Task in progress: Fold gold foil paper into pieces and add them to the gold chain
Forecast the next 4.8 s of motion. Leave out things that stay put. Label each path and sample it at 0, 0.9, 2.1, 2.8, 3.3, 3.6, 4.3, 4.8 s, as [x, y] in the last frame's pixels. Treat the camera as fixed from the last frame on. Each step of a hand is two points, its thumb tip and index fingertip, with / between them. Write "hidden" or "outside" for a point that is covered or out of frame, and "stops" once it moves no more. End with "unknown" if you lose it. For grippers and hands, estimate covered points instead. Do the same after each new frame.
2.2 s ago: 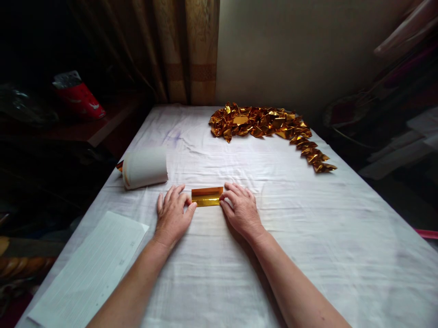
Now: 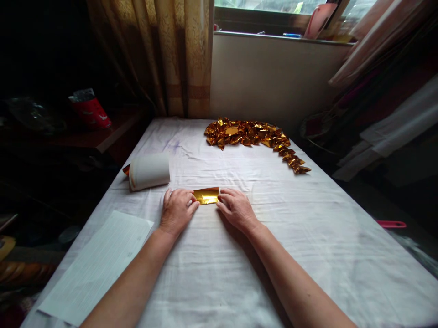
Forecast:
gold foil sheet with white back: [206, 195] [207, 198] [213, 189] [208, 188] [208, 200] stops
left hand: [196, 202]/[196, 203] [195, 199]/[192, 197] [198, 199]/[205, 194] [197, 200]/[205, 197] [197, 211]/[202, 208] [200, 207]/[199, 208] [197, 204]/[199, 196] [219, 225]/[216, 205]
right hand: [218, 203]/[216, 199] [222, 201]/[221, 200] [223, 193]/[228, 175] [223, 196]/[218, 196] [219, 209]/[216, 210] [220, 207]/[220, 211] [220, 202]/[225, 207] [220, 201]/[225, 207]

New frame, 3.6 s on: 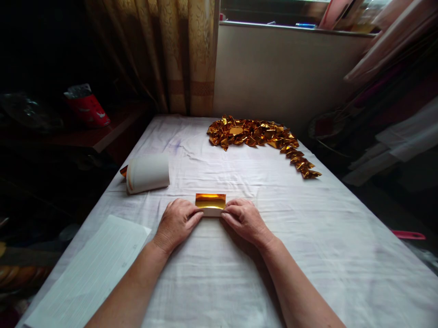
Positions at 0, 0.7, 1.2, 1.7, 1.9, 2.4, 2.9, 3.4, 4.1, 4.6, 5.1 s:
gold foil sheet with white back: [211, 205] [211, 204] [210, 203] [210, 202] [210, 203] [210, 202] [210, 204] [209, 202] [209, 197] [211, 188] [208, 187]
left hand: [201, 213]/[200, 215] [198, 210]/[200, 202] [221, 235]/[218, 211] [221, 237]/[217, 211] [212, 240]/[210, 212] [207, 239]/[205, 212] [203, 224]/[204, 214] [199, 214]/[197, 208] [200, 191]/[197, 184] [204, 195]/[207, 187] [208, 203]/[207, 187]
right hand: [222, 214]/[222, 218] [222, 208]/[227, 213] [223, 207]/[227, 213] [219, 222]/[214, 209] [219, 225]/[216, 209] [207, 234]/[204, 212] [226, 228]/[222, 211] [225, 218]/[224, 202] [224, 196]/[218, 199] [220, 183]/[218, 183] [228, 196]/[214, 185]

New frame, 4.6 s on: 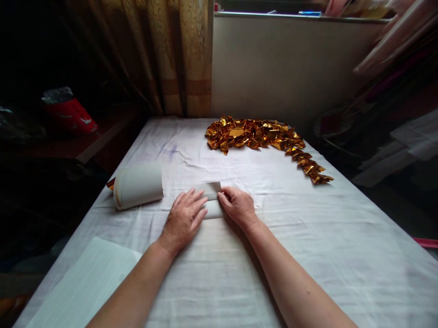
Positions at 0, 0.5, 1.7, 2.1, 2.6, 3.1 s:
left hand: [203, 209]/[206, 199] [207, 217]/[206, 198] [205, 212]/[206, 202] [208, 216]/[206, 202] [204, 216]/[211, 206] [197, 210]/[199, 209]
right hand: [220, 193]/[219, 193] [230, 209]/[214, 196] [227, 217]/[215, 197] [221, 210]/[213, 204] [217, 211]/[213, 213] [218, 206]/[217, 214]

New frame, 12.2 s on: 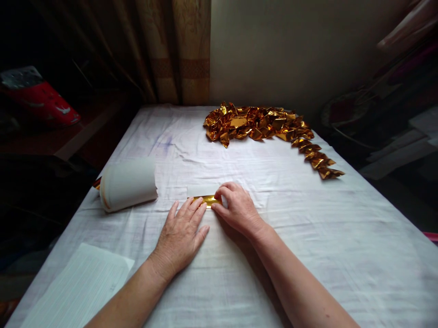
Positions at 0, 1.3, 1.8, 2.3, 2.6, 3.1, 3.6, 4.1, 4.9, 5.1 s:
gold foil sheet with white back: [204, 197] [204, 199] [205, 198] [196, 206] [196, 207] [202, 208] stops
left hand: [207, 224]/[207, 205] [187, 237]/[192, 211] [190, 236]/[192, 211] [198, 242]/[196, 219] [191, 222]/[197, 217] [199, 222]/[197, 220] [197, 225]/[195, 226] [197, 221]/[193, 225] [197, 220]/[194, 221] [196, 220]/[196, 219]
right hand: [215, 204]/[216, 200] [220, 204]/[220, 199] [229, 200]/[222, 197] [205, 212]/[200, 210] [205, 215]/[199, 209] [204, 222]/[199, 218] [205, 222]/[203, 225] [205, 217]/[206, 220] [206, 217]/[206, 218] [209, 217]/[206, 220]

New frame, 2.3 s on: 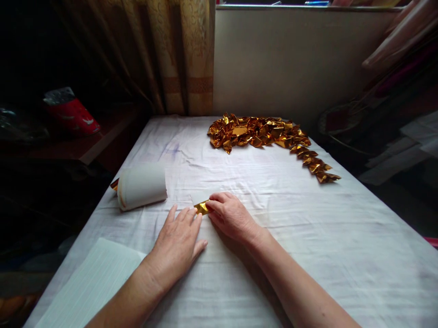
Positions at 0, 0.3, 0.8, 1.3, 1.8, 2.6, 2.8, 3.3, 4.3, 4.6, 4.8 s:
gold foil sheet with white back: [203, 206] [202, 207] [208, 208] [210, 209] [209, 208] [208, 208] [209, 208] [213, 210] [206, 217] [208, 219] [211, 219]
left hand: [204, 239]/[202, 218] [198, 221]/[203, 217] [205, 220]/[204, 219] [203, 223]/[202, 225] [203, 220]/[200, 224] [203, 220]/[200, 220] [202, 220]/[202, 219] [209, 224]/[211, 218] [195, 216]/[201, 214] [203, 225]/[205, 220] [204, 222]/[204, 219]
right hand: [211, 212]/[206, 210] [210, 214]/[205, 210] [210, 220]/[205, 217] [211, 221]/[209, 224] [211, 217]/[212, 220] [211, 217]/[211, 218] [214, 216]/[212, 219] [221, 214]/[213, 210] [213, 224]/[211, 227] [218, 227]/[214, 226] [222, 224]/[219, 224]

